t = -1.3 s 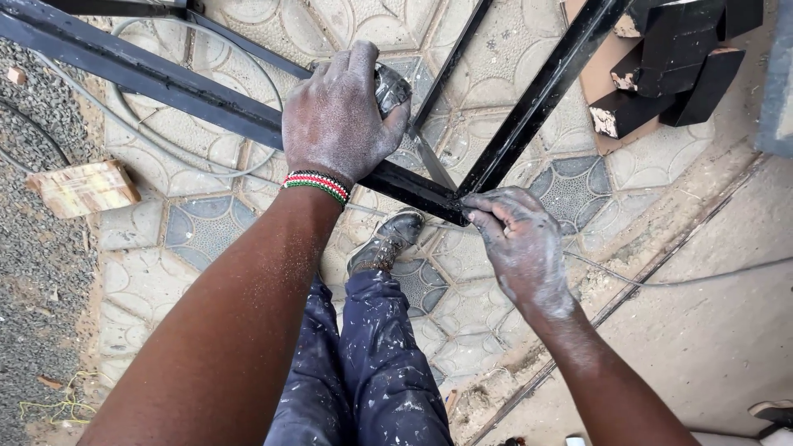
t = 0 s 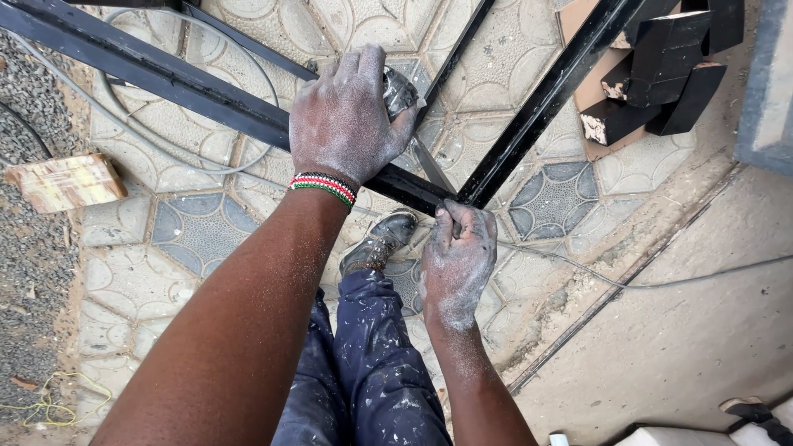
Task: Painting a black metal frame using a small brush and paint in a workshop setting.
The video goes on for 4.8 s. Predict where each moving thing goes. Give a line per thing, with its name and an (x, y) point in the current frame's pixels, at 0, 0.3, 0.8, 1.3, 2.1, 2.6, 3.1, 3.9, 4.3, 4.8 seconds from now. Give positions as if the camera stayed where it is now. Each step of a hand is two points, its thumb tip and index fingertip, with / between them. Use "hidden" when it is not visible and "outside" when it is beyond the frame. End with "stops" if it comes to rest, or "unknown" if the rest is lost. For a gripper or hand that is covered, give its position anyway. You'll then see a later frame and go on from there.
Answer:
small paint container: (395, 93) (396, 94) (399, 94) (395, 95) (395, 98) (392, 104) (401, 106) stops
small black paint applicator: (444, 207) (430, 196) (485, 212) (461, 213) (450, 237) (461, 236) (501, 215) (504, 160) (505, 159) (471, 202)
left hand: (413, 106)/(377, 73) (410, 109)/(378, 77) (411, 109)/(380, 75) (406, 109)/(377, 83) (409, 111)/(382, 79) (402, 124)/(381, 78) (406, 127)/(389, 82) (417, 127)/(393, 66) (417, 132)/(395, 76) (413, 128)/(394, 78)
right hand: (446, 213)/(441, 210) (429, 200)/(433, 192) (489, 210)/(499, 206) (464, 221)/(466, 213) (452, 253)/(449, 235) (472, 241)/(458, 224) (510, 223)/(507, 201) (494, 170)/(501, 153) (495, 169)/(500, 160) (463, 247)/(466, 222)

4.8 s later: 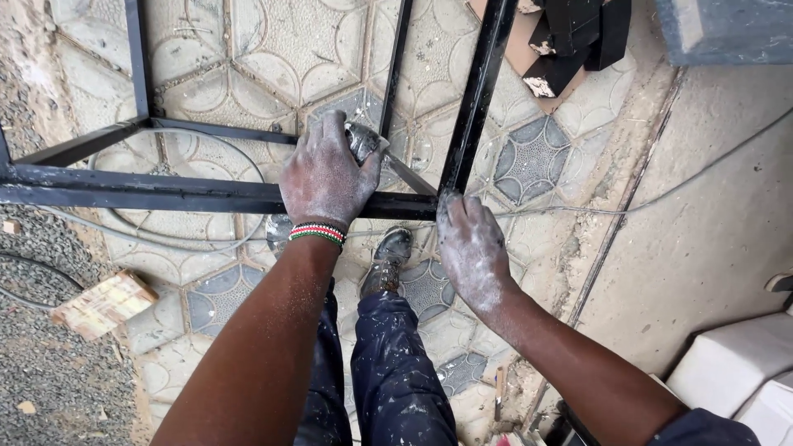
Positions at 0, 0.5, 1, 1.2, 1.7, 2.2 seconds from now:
small black paint applicator: (447, 196) (446, 200) (479, 175) (494, 143) (473, 167) (461, 207)
right hand: (454, 236)/(449, 214) (447, 201)/(450, 198) (460, 161)/(486, 148) (470, 131)/(505, 115) (456, 171)/(487, 136) (458, 208)/(469, 195)

